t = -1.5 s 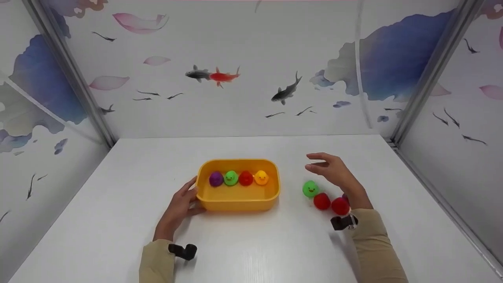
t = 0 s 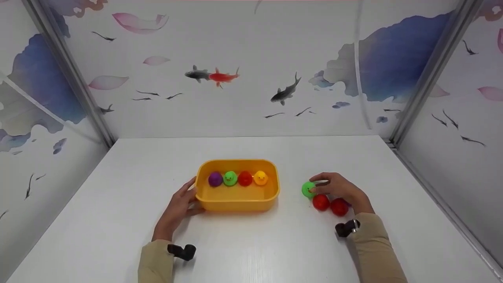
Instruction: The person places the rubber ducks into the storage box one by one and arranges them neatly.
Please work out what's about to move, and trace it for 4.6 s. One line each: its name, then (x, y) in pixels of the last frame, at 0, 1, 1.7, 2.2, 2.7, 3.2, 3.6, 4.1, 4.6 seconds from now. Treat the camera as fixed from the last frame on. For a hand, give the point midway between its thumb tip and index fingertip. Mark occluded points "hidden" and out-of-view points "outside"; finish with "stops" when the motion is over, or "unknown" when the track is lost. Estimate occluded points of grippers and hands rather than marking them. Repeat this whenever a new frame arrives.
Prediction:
green rubber duck: (310, 189) (307, 187) (295, 176) (280, 175) (261, 171) (245, 174) (231, 182) (219, 186) (213, 192)
right hand: (313, 186) (311, 182) (299, 174) (284, 173) (265, 171) (248, 174) (235, 181) (223, 184) (217, 190)

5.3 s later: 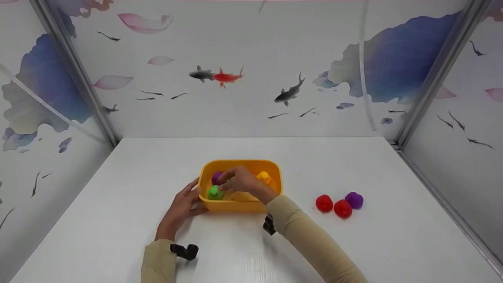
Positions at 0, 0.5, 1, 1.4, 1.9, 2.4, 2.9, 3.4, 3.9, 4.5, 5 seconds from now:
red rubber duck: (324, 203) (324, 203) (324, 203) (324, 203) (324, 203) (324, 203) (324, 203) (320, 195) (314, 185) (299, 169) (283, 167)
right hand: (223, 185) (252, 181) (279, 180) (297, 183) (324, 187) (327, 195) (326, 200) (323, 193) (315, 185) (302, 169) (288, 166)

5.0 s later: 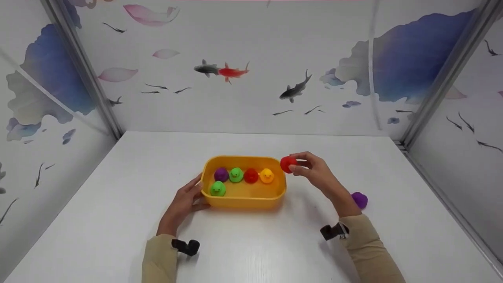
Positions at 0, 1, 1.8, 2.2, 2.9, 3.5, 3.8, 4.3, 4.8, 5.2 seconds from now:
red rubber duck: (288, 164) (251, 165) (233, 177) (233, 186) stops
right hand: (293, 164) (255, 164) (236, 176) (236, 183) (237, 185) (268, 175) (292, 175) (324, 172) (357, 175) (363, 186)

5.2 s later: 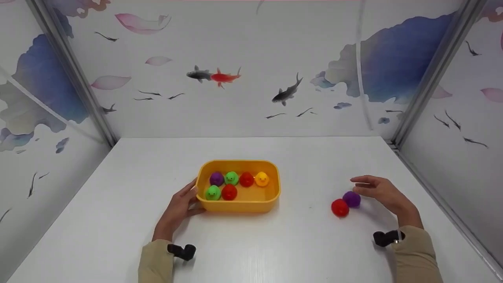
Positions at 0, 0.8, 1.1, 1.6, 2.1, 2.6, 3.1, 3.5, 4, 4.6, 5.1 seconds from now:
purple rubber duck: (351, 199) (352, 199) (351, 198) (347, 185) (331, 177) (316, 174) (300, 172) (284, 170) (268, 168) (253, 179) (248, 186)
right hand: (355, 185) (352, 196) (350, 197) (348, 184) (333, 174) (319, 172) (303, 170) (288, 170) (272, 168) (257, 178) (252, 185)

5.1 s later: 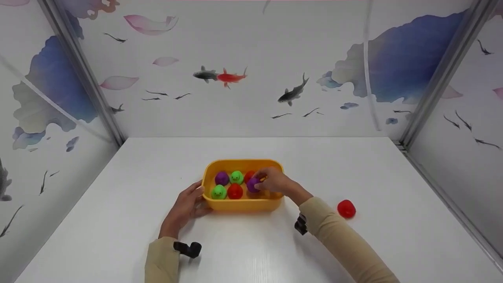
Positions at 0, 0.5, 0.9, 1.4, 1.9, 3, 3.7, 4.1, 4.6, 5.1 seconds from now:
red rubber duck: (347, 209) (347, 209) (347, 209) (347, 209) (347, 209) (347, 209) (346, 208) (342, 203) (334, 190) (318, 181)
right hand: (258, 185) (254, 190) (254, 189) (273, 177) (310, 175) (347, 201) (348, 207) (345, 202) (336, 191) (319, 180)

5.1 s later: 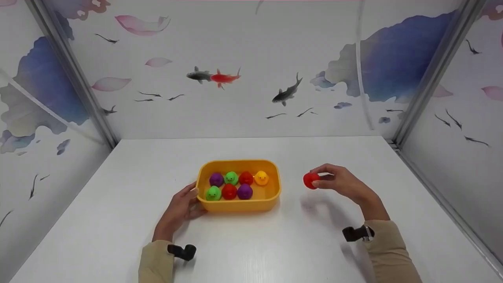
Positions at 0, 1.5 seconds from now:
red rubber duck: (311, 180) (266, 182)
right hand: (314, 179) (269, 180)

